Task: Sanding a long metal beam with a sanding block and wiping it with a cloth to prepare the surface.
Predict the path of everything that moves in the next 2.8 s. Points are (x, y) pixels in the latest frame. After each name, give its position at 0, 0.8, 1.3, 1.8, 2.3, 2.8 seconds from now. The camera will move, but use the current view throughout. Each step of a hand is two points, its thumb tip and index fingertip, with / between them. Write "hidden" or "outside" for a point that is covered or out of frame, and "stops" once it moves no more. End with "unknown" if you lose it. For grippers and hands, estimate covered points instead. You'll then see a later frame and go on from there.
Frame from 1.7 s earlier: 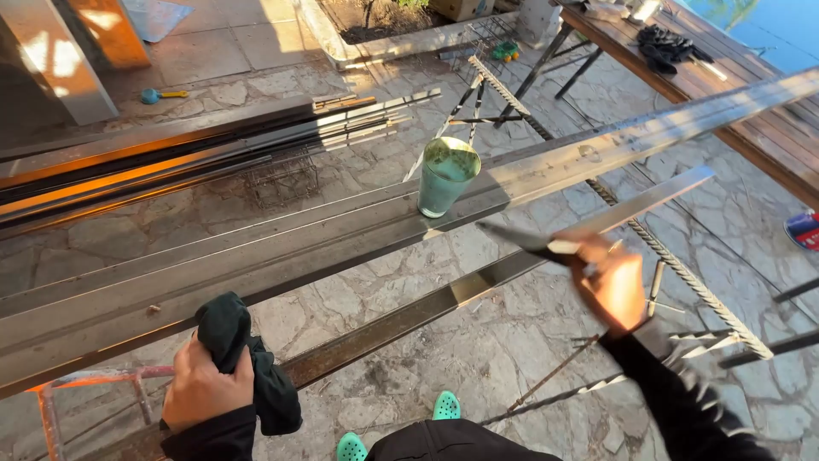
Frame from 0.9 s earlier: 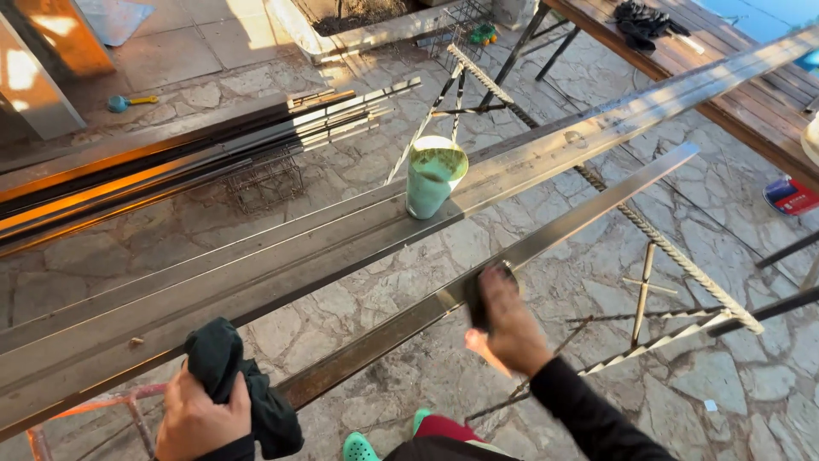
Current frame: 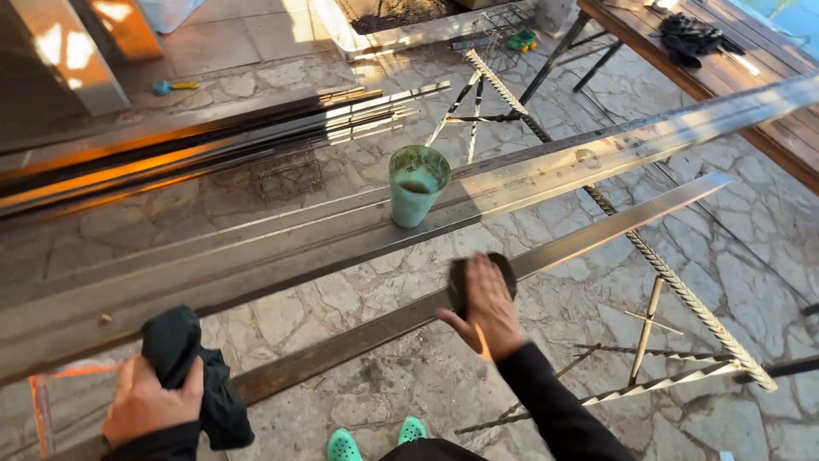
dark sandpaper pad: (480, 284) (493, 283) (410, 310) (308, 380) (342, 376) (396, 336)
dark green cloth: (192, 368) (193, 367) (203, 364) outside (106, 401) (104, 396)
left hand: (196, 361)/(157, 366) (194, 358)/(156, 360) (202, 355)/(163, 347) outside (110, 395)/(73, 394) (106, 394)/(74, 401)
right hand: (436, 313)/(471, 256) (457, 308)/(486, 258) (356, 341)/(388, 291) (252, 457)/(295, 345) (310, 430)/(328, 351) (347, 372)/(389, 304)

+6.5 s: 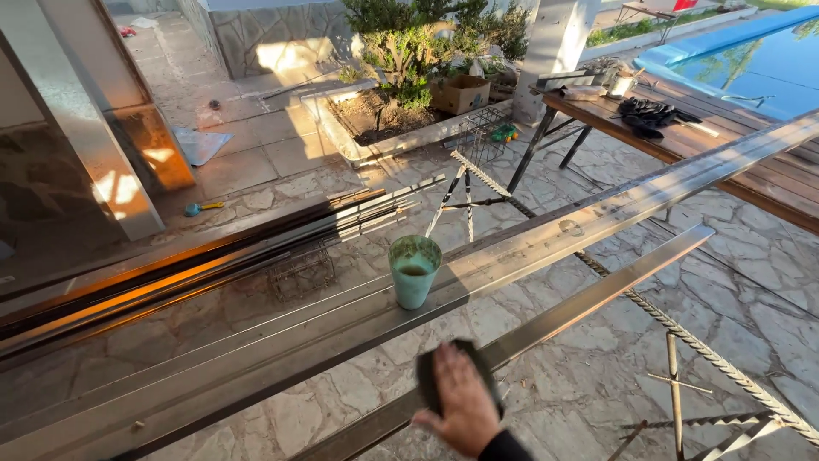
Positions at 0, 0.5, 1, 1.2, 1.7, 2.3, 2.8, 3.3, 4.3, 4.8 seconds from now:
dark sandpaper pad: (456, 378) (448, 384) (436, 393) (490, 362) (467, 386) outside outside (384, 440) outside (417, 412)
right hand: (407, 417)/(438, 349) (425, 439)/(435, 366) (398, 449)/(417, 377) (451, 382)/(484, 335) (420, 406)/(460, 359) outside outside/(310, 441) (337, 460)/(382, 404) outside/(320, 441) (370, 435)/(415, 378)

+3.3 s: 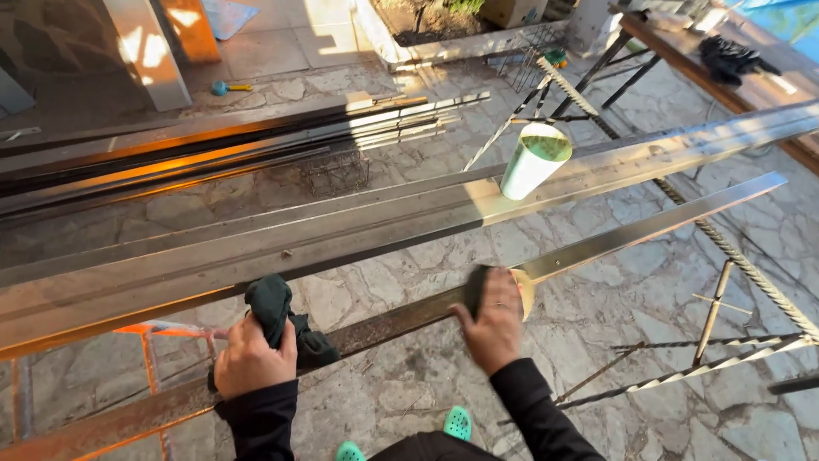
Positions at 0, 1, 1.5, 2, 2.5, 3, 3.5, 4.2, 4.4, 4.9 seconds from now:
dark sandpaper pad: (496, 293) (454, 311) (527, 275) (433, 325) (470, 295) (517, 281) (429, 334) (498, 280) (501, 278) (561, 255)
dark green cloth: (282, 320) (275, 321) (276, 320) (275, 319) (273, 318) (273, 319) (273, 319) (270, 319) (268, 321) (256, 320)
left hand: (282, 321)/(260, 319) (274, 321)/(258, 327) (276, 320)/(257, 328) (277, 317)/(259, 326) (275, 318)/(255, 322) (275, 320)/(253, 323) (274, 319)/(254, 325) (270, 318)/(254, 328) (268, 319)/(249, 330) (255, 317)/(239, 333)
right hand: (453, 304)/(494, 266) (419, 349)/(440, 287) (486, 287)/(522, 250) (383, 379)/(414, 298) (427, 324)/(460, 271) (471, 283)/(514, 252) (393, 393)/(416, 310) (475, 290)/(469, 270) (463, 305)/(485, 258) (526, 260)/(539, 251)

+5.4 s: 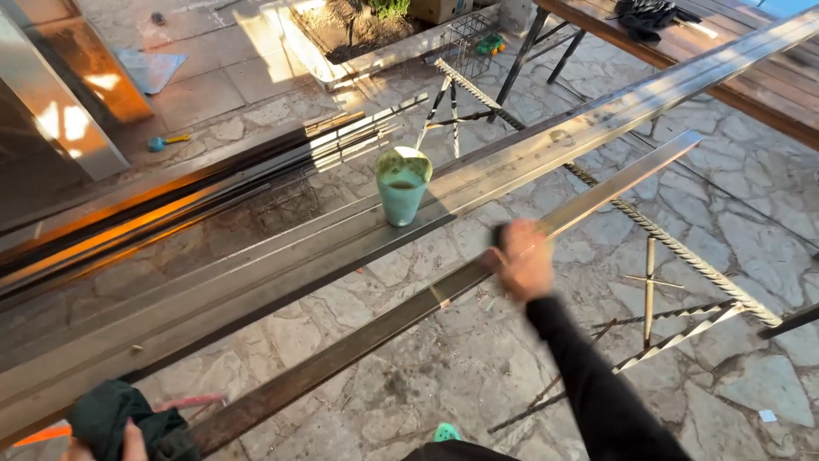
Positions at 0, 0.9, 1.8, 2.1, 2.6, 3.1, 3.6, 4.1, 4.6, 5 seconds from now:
dark sandpaper pad: (517, 242) (374, 353) (428, 302) (339, 368) (384, 340) (315, 369) (292, 419) (363, 349) (319, 367) (310, 391)
dark green cloth: (125, 423) (126, 431) outside outside outside outside outside outside outside outside
left hand: (127, 419)/(109, 432) (127, 426)/(97, 454) outside outside outside (95, 453)/outside (91, 457)/outside stops
right hand: (490, 249)/(511, 222) (356, 428)/(349, 343) (393, 311)/(430, 272) (314, 399)/(322, 347) (341, 361)/(378, 309) (274, 415)/(296, 345) outside/(274, 393) (322, 394)/(355, 320) (269, 420)/(300, 337) outside/(290, 361)

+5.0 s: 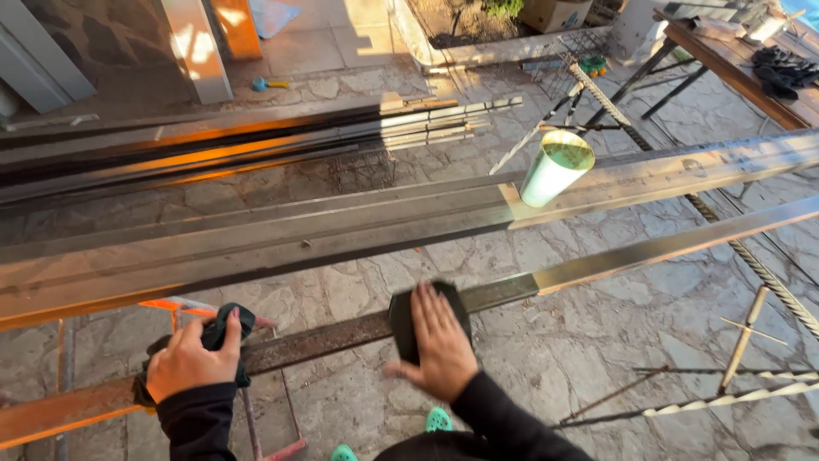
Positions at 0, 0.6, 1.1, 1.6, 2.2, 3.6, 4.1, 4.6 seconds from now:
dark sandpaper pad: (429, 321) (475, 299) (446, 315) (475, 320) (462, 319) (527, 280) (505, 275) (445, 327)
right hand: (382, 372)/(416, 291) (428, 336)/(467, 270) (402, 356)/(437, 285) (438, 365)/(474, 295) (420, 360)/(458, 289) (487, 289)/(528, 251) (460, 286)/(487, 253) (409, 375)/(441, 297)

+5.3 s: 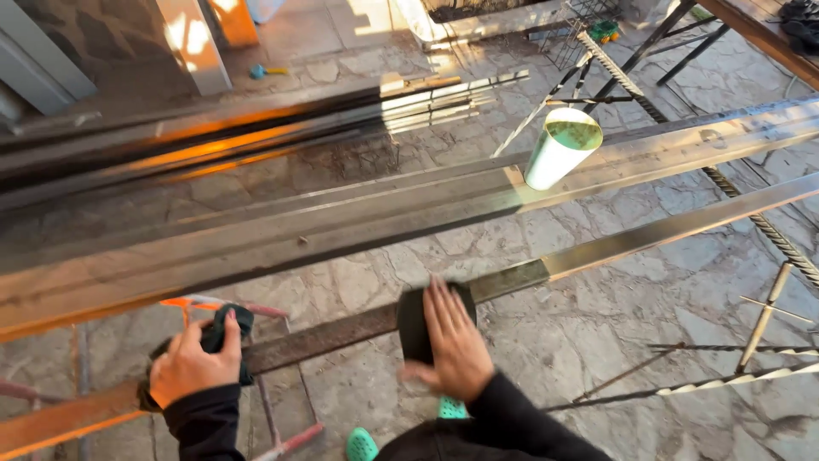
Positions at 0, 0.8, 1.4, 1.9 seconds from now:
dark sandpaper pad: (435, 321) (445, 327) (443, 311) (490, 293)
right hand: (398, 378)/(427, 290) (414, 382)/(442, 299) (408, 359)/(440, 281) (455, 327)/(491, 266)

